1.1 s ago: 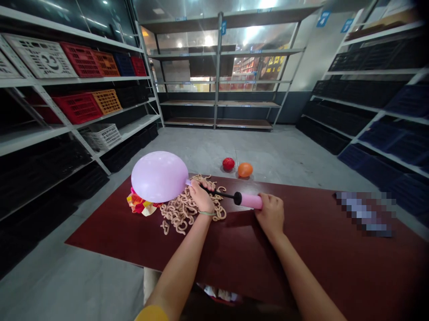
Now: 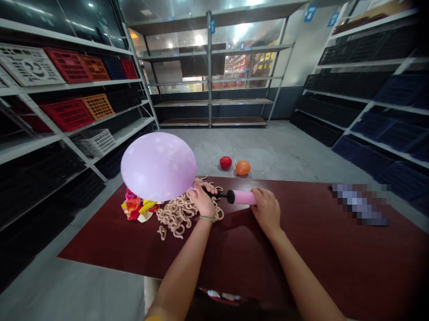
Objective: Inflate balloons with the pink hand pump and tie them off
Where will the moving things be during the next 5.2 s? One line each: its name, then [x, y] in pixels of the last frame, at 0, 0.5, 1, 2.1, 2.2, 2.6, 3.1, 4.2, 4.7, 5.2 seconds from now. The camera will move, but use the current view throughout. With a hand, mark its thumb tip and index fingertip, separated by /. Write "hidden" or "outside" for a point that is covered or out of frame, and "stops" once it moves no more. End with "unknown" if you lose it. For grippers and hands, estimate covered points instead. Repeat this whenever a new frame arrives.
lilac balloon: [159, 167] [156, 170] [156, 192] [155, 165] [148, 179] [155, 172] [153, 197] [165, 163] [156, 187] [157, 193]
pink hand pump: [242, 197] [232, 200] [252, 197] [236, 195] [245, 195] [229, 200] [250, 197] [232, 198] [238, 199] [255, 197]
left hand: [198, 180]/[204, 188] [200, 182]/[206, 189] [195, 179]/[202, 186] [190, 178]/[196, 185] [188, 178]/[194, 185] [194, 180]/[201, 188] [188, 179]/[196, 186] [197, 178]/[203, 187] stops
right hand: [255, 202]/[252, 191] [245, 206]/[241, 193] [265, 201]/[262, 190] [254, 202]/[250, 191] [262, 200]/[260, 189] [242, 207]/[240, 196] [263, 202]/[261, 190] [246, 206]/[244, 195] [256, 204]/[252, 194] [270, 199]/[268, 192]

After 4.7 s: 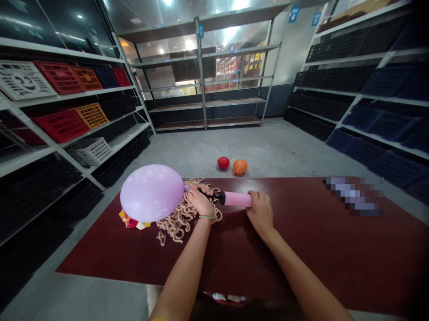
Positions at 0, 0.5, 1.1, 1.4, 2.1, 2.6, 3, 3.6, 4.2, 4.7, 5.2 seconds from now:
lilac balloon: [152, 193] [153, 200] [141, 195] [152, 192] [150, 189] [141, 189] [154, 173] [151, 177] [146, 177] [116, 172] [165, 130]
pink hand pump: [235, 199] [251, 196] [248, 195] [235, 199] [233, 197] [245, 195] [232, 196] [228, 199] [231, 199] [238, 196] [228, 202]
left hand: [192, 183]/[199, 190] [192, 182]/[199, 190] [186, 182]/[194, 189] [189, 182]/[197, 190] [189, 183]/[198, 189] [182, 181]/[191, 187] [194, 181]/[203, 189] [194, 181]/[203, 189] [196, 176]/[204, 185] [173, 162]/[182, 168] [194, 172]/[201, 178]
right hand: [253, 203]/[249, 193] [266, 197]/[264, 190] [264, 197]/[262, 189] [251, 204]/[248, 195] [250, 203]/[246, 192] [259, 198]/[256, 190] [245, 204]/[242, 193] [240, 207]/[238, 196] [242, 209]/[239, 195] [246, 206]/[245, 193] [232, 211]/[235, 197]

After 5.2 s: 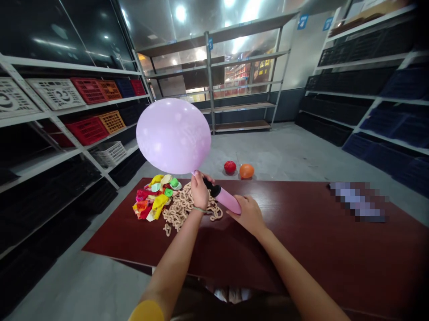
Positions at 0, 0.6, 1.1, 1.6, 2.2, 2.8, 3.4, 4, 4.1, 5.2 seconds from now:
lilac balloon: [174, 136] [130, 174] [210, 162] [213, 165] [210, 170] [217, 171] [221, 164] [215, 171] [213, 170] [222, 182]
pink hand pump: [227, 200] [218, 206] [211, 215] [206, 209] [196, 206] stops
left hand: [197, 171]/[203, 177] [160, 174]/[167, 181] [197, 188]/[199, 190] [203, 195]/[202, 197] [203, 197]/[203, 199] [202, 194]/[204, 198] [200, 194]/[201, 197] [194, 191]/[195, 192] stops
right hand: [232, 210]/[235, 197] [228, 216]/[229, 202] [225, 222]/[223, 206] [222, 223]/[219, 209] [207, 196]/[192, 193] [207, 190]/[203, 190] [210, 189]/[201, 189] [203, 205]/[203, 206] [204, 204]/[203, 205] [191, 155]/[193, 155]

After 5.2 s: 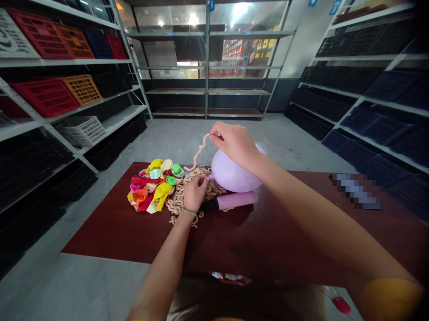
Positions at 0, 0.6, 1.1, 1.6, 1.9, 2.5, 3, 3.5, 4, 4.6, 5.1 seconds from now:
lilac balloon: [238, 169] [232, 160] [223, 153] [192, 145] [195, 143] [207, 147] [221, 155] [216, 154] [210, 154] [214, 155] [221, 158]
piece of beige string: [199, 152] [206, 174] [208, 172] [203, 169] [204, 169] [208, 170] [212, 176] [219, 176] [219, 178] stops
left hand: [208, 179]/[208, 180] [204, 176]/[206, 176] [200, 172]/[200, 175] [200, 173]/[200, 176] [201, 173]/[201, 176] [197, 172]/[197, 174] [203, 178]/[205, 175] [216, 182]/[218, 183] [220, 183]/[219, 187] [221, 186]/[220, 192] [222, 185]/[220, 196]
right hand: [213, 136]/[213, 136] [214, 164]/[215, 166] [218, 175]/[217, 178] [213, 171]/[211, 172] [210, 169]/[209, 169] [217, 166]/[217, 168] [220, 176]/[215, 176] [226, 167]/[224, 168] [222, 169]/[221, 168] [216, 173]/[219, 169] [217, 171]/[213, 171]

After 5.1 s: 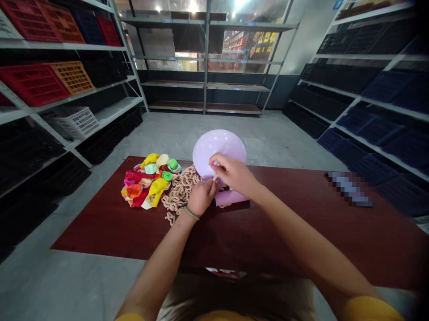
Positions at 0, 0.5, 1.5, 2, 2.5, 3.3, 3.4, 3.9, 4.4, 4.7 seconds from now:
lilac balloon: [219, 153] [219, 151] [232, 156] [226, 157] [224, 156] [220, 155] [222, 155] [229, 156] [231, 155] [232, 135]
piece of beige string: [215, 176] [218, 178] [224, 191] [224, 193] [222, 195] [222, 192] [222, 192] [221, 187] [225, 185] [238, 166]
left hand: [219, 182]/[217, 192] [214, 174]/[216, 183] [225, 189]/[224, 189] [225, 194]/[223, 194] [220, 193]/[220, 189] [220, 193]/[224, 190] [220, 193]/[224, 189] [218, 185]/[216, 184] [224, 183]/[221, 182] [239, 165]/[238, 160]
right hand: [215, 167]/[211, 167] [233, 180]/[229, 180] [233, 186]/[227, 186] [229, 188]/[228, 188] [227, 191]/[228, 192] [226, 190]/[227, 191] [228, 189]/[228, 190] [234, 183]/[233, 184] [237, 182]/[237, 179] [255, 174]/[254, 172]

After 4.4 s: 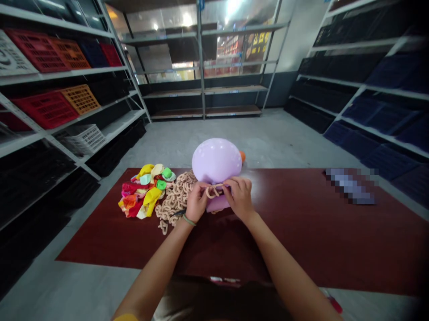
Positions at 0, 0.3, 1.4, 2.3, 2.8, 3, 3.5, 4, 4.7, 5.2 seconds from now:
lilac balloon: [217, 161] [216, 142] hidden hidden hidden hidden hidden hidden hidden hidden
pink hand pump: [218, 204] [218, 204] [212, 200] [202, 199] [230, 184] [231, 189] [226, 193] [226, 194] [222, 193] [229, 193]
piece of beige string: [212, 191] [225, 171] hidden hidden hidden hidden hidden hidden hidden hidden
yellow balloon: [151, 199] [151, 199] [151, 199] [153, 195] [181, 170] [184, 174] [179, 173] [183, 176] [183, 180] [152, 163]
left hand: [211, 189]/[209, 188] [226, 170]/[225, 165] [173, 190]/[175, 187] [150, 202]/[151, 204] [185, 170]/[186, 167] [191, 175]/[190, 169] [182, 174]/[181, 171] [193, 176]/[188, 170] [190, 176]/[199, 178] [163, 155]/[173, 161]
right hand: [224, 187]/[224, 184] [241, 178]/[241, 176] [214, 209]/[210, 194] [203, 207]/[202, 192] [232, 193]/[231, 178] [232, 196]/[233, 182] [229, 201]/[227, 185] [228, 200]/[228, 184] [226, 201]/[226, 186] [233, 201]/[233, 190]

